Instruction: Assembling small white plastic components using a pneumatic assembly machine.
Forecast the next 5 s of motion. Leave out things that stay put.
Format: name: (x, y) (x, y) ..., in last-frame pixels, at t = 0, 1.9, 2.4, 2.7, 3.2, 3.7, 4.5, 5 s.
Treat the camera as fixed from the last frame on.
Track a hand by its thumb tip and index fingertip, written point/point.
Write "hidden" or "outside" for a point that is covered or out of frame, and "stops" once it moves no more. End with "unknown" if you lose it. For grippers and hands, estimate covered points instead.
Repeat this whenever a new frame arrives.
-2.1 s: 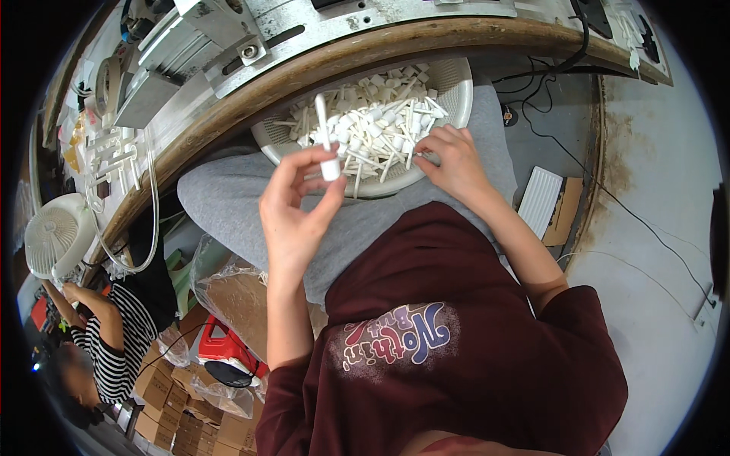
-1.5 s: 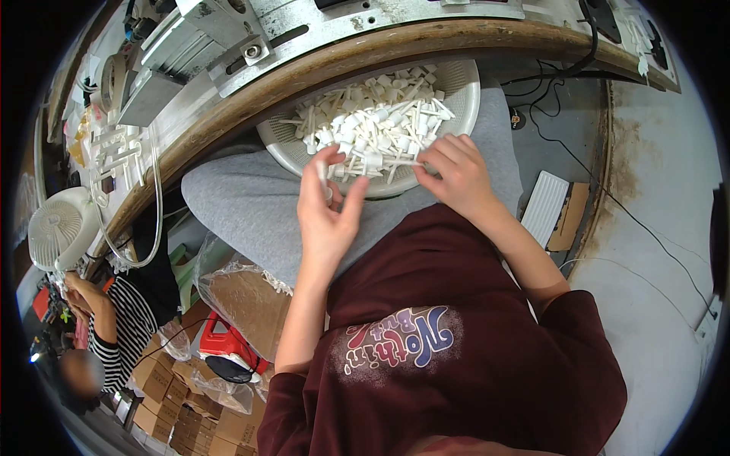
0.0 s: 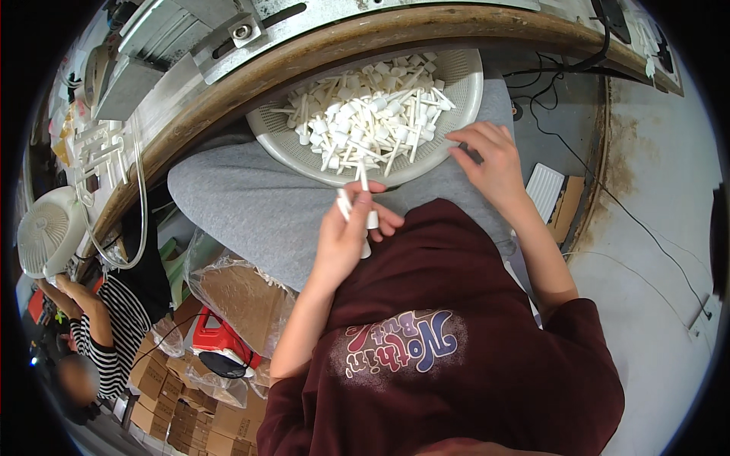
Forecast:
white plastic applicator with cap: (351, 221) (341, 247) (323, 259) (342, 242) (330, 262) (350, 251) (332, 270) (347, 283)
white plastic applicator with cap: (367, 199) (326, 215) (321, 237) (348, 224) (324, 233) (357, 232) (343, 252) (361, 266)
white plastic applicator with cap: hidden hidden (370, 144) (370, 207) (341, 233) (362, 244) (337, 267) (354, 282)
white plastic applicator with cap: hidden hidden hidden hidden hidden (394, 219) (390, 238) (390, 251)
left hand: (371, 197)/(379, 192) (353, 218)/(366, 220) (329, 230)/(351, 244) (354, 224)/(359, 199) (339, 226)/(355, 227) (382, 234)/(378, 224) (355, 243)/(357, 243) (366, 251)/(363, 251)
right hand: (452, 153)/(451, 141) (397, 174)/(399, 160) (387, 154)/(388, 144) (392, 211)/(391, 201) (371, 186)/(363, 180) (393, 224)/(387, 219) (402, 244)/(400, 227) (404, 258)/(406, 243)

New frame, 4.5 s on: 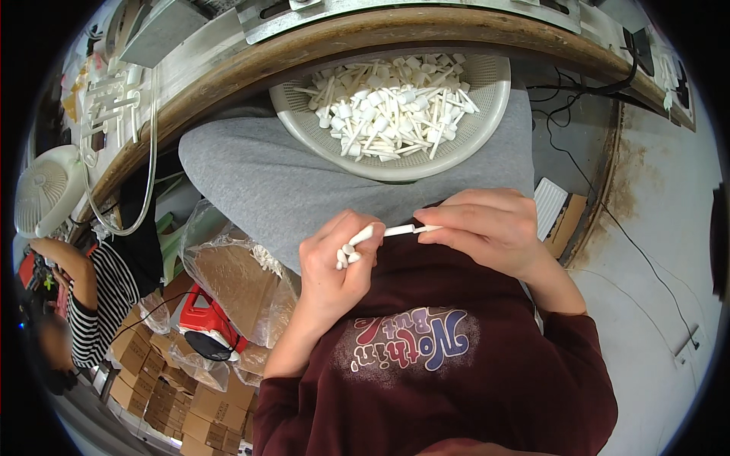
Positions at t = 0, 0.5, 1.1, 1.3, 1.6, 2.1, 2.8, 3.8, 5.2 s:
white plastic applicator with cap: (346, 255) (361, 271) hidden hidden hidden hidden hidden hidden hidden
white plastic applicator with cap: (359, 238) (376, 254) hidden hidden hidden hidden hidden hidden hidden
white plastic applicator with cap: (351, 253) (368, 270) hidden hidden hidden hidden hidden hidden hidden
white plastic applicator with cap: (411, 229) (409, 242) (458, 168) (447, 165) (482, 109) outside outside hidden hidden
left hand: (373, 231)/(375, 230) (384, 239)/(380, 240) (378, 116)/(359, 101) (416, 177)/(428, 132) (441, 200)/(493, 102) (423, 13)/outside (432, 12)/outside unknown
right hand: (423, 236)/(424, 218) (424, 250)/(427, 235) (482, 181)/(486, 173) (481, 172)/(482, 159) (531, 70)/(520, 24) unknown

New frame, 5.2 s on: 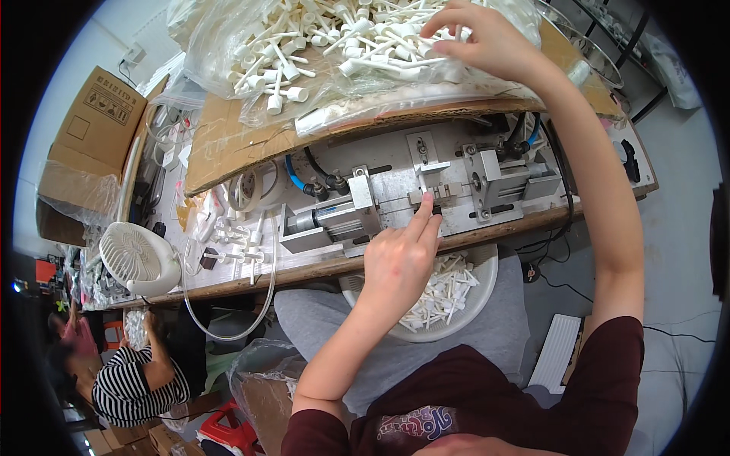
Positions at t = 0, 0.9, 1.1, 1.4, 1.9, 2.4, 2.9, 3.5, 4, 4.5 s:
white plastic applicator with cap: hidden (447, 67) (444, 114) (436, 196) (424, 195) (425, 190) hidden hidden hidden hidden
white plastic applicator with cap: hidden (487, 70) (516, 109) (470, 226) (518, 217) (500, 214) (424, 197) (432, 211) hidden hidden
white plastic applicator with cap: hidden (387, 72) (387, 72) (387, 72) (387, 72) (387, 72) (395, 95) (406, 128) (424, 192) (420, 184)
left hand: (433, 241)/(434, 220) (449, 256)/(450, 223) (445, 239)/(434, 201) (442, 247)/(444, 216) (436, 241)/(433, 224) (438, 228)/(432, 205) (398, 78)/(373, 66) (416, 167)/(409, 139) (435, 245)/(433, 226) (434, 242)/(432, 216)
right hand: (445, 45)/(433, 36) (461, 71)/(464, 63) (470, 111)/(467, 105) (441, 228)/(436, 217) (484, 223)/(488, 193) (483, 253)/(483, 212) (441, 244)/(434, 227) (444, 167)/(448, 148) (414, 61)/(414, 35) (461, 32)/(453, 26)

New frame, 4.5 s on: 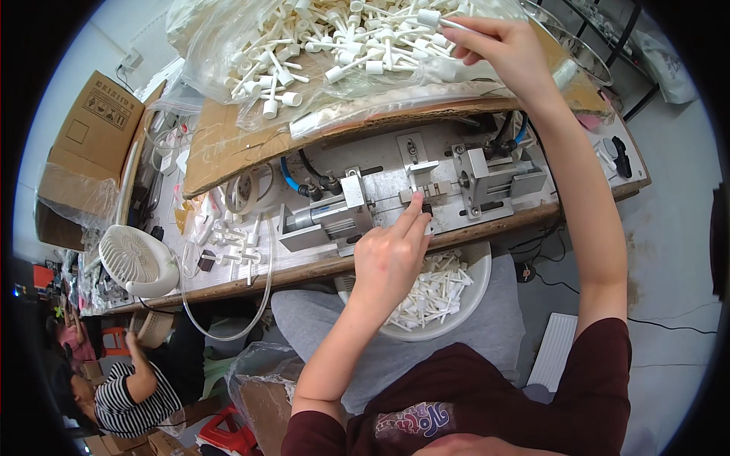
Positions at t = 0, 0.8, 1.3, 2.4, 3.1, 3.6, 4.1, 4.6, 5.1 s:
white plastic applicator with cap: (443, 22) (418, 195) (417, 191) hidden hidden hidden hidden hidden hidden
white plastic applicator with cap: hidden (385, 216) (388, 219) (414, 184) (427, 217) hidden hidden hidden hidden
white plastic applicator with cap: hidden hidden hidden (414, 54) (436, 34) (472, 19) (489, 154) (516, 199) (517, 202)
white plastic applicator with cap: hidden hidden hidden hidden hidden hidden (431, 210) (417, 197) (417, 190)
white plastic applicator with cap: hidden hidden hidden hidden hidden hidden hidden (466, 193) (476, 221)
white plastic applicator with cap: hidden hidden hidden hidden hidden (457, 31) (460, 177) (487, 198) (493, 213)
left hand: (428, 240)/(425, 215) (381, 240)/(375, 210) (401, 254)/(388, 218) (426, 239)/(426, 220) (438, 255)/(434, 235) (462, 276)/(455, 226) (431, 252)/(418, 198) (427, 245)/(427, 223) (429, 242)/(428, 216)
right hand: (450, 36)/(443, 31) (420, 238)/(420, 223) (429, 239)/(424, 221) (440, 61)/(438, 48) (432, 49)/(434, 38) (444, 29)/(456, 36) (447, 177)/(441, 170) (481, 199)/(476, 188) (491, 209)/(481, 201)

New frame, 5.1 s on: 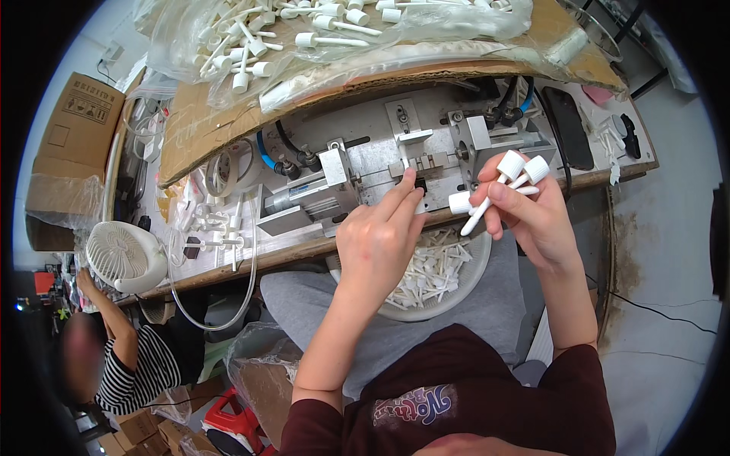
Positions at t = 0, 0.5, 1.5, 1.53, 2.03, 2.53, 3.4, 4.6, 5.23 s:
white plastic applicator with cap: (521, 179) (526, 163) (475, 248) (473, 247) (485, 216) (451, 195) (407, 161) hidden hidden
white plastic applicator with cap: (473, 201) (432, 221) (412, 191) (412, 191) hidden hidden hidden hidden hidden
white plastic applicator with cap: (494, 192) (498, 167) (457, 220) (452, 219) (405, 165) (410, 188) hidden hidden hidden
white plastic applicator with cap: (327, 41) (327, 41) (327, 41) (327, 41) (327, 41) (327, 41) (342, 42) (406, 159) hidden
white plastic applicator with cap: hidden hidden hidden hidden hidden hidden hidden outside (513, 71)
left hand: (421, 220)/(419, 192) (440, 257)/(434, 224) (458, 257)/(450, 224) (456, 257)/(447, 224) (423, 213)/(418, 195) (404, 176)/(396, 145) (323, 53)/(325, 40) (415, 217)/(417, 195) (421, 215)/(406, 157)
right hand: (491, 187)/(479, 176) (502, 163)/(486, 151) (460, 245)/(457, 212) (457, 245)/(453, 212) (453, 237)/(468, 180) (451, 233)/(458, 209) (415, 206)/(420, 192) outside (462, 82)/(459, 73)

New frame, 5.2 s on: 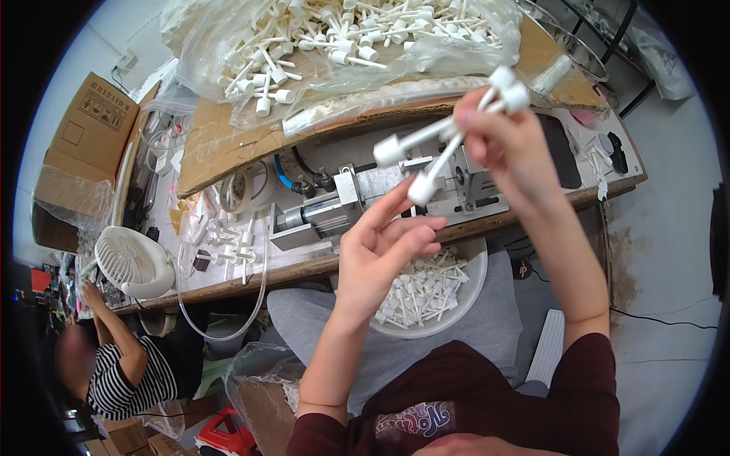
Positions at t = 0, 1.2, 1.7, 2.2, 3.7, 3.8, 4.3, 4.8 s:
white plastic applicator with cap: (502, 103) (522, 176) (520, 182) (512, 206) (484, 225) (481, 222) (465, 205) (409, 191)
white plastic applicator with cap: (436, 169) (412, 191) (410, 187) (415, 203) hidden hidden hidden hidden
white plastic applicator with cap: (411, 140) (456, 187) (457, 193) (450, 239) hidden hidden hidden hidden
white plastic applicator with cap: (492, 90) (524, 161) (525, 165) (510, 192) (413, 193) (410, 192) (411, 190) hidden
left hand: (425, 229)/(412, 180) (424, 233)/(427, 215) (419, 235)/(420, 216) (444, 272)/(446, 228) (414, 243)/(419, 217) (412, 242)/(415, 216) (426, 240)/(426, 214) (353, 42)/(341, 13)
right hand: (460, 114)/(458, 106) (504, 171)/(499, 166) (502, 180)/(501, 171) (489, 213)/(483, 205) (468, 222)/(465, 195) (457, 239)/(466, 196) (458, 243)/(467, 216) (432, 237)/(425, 227)

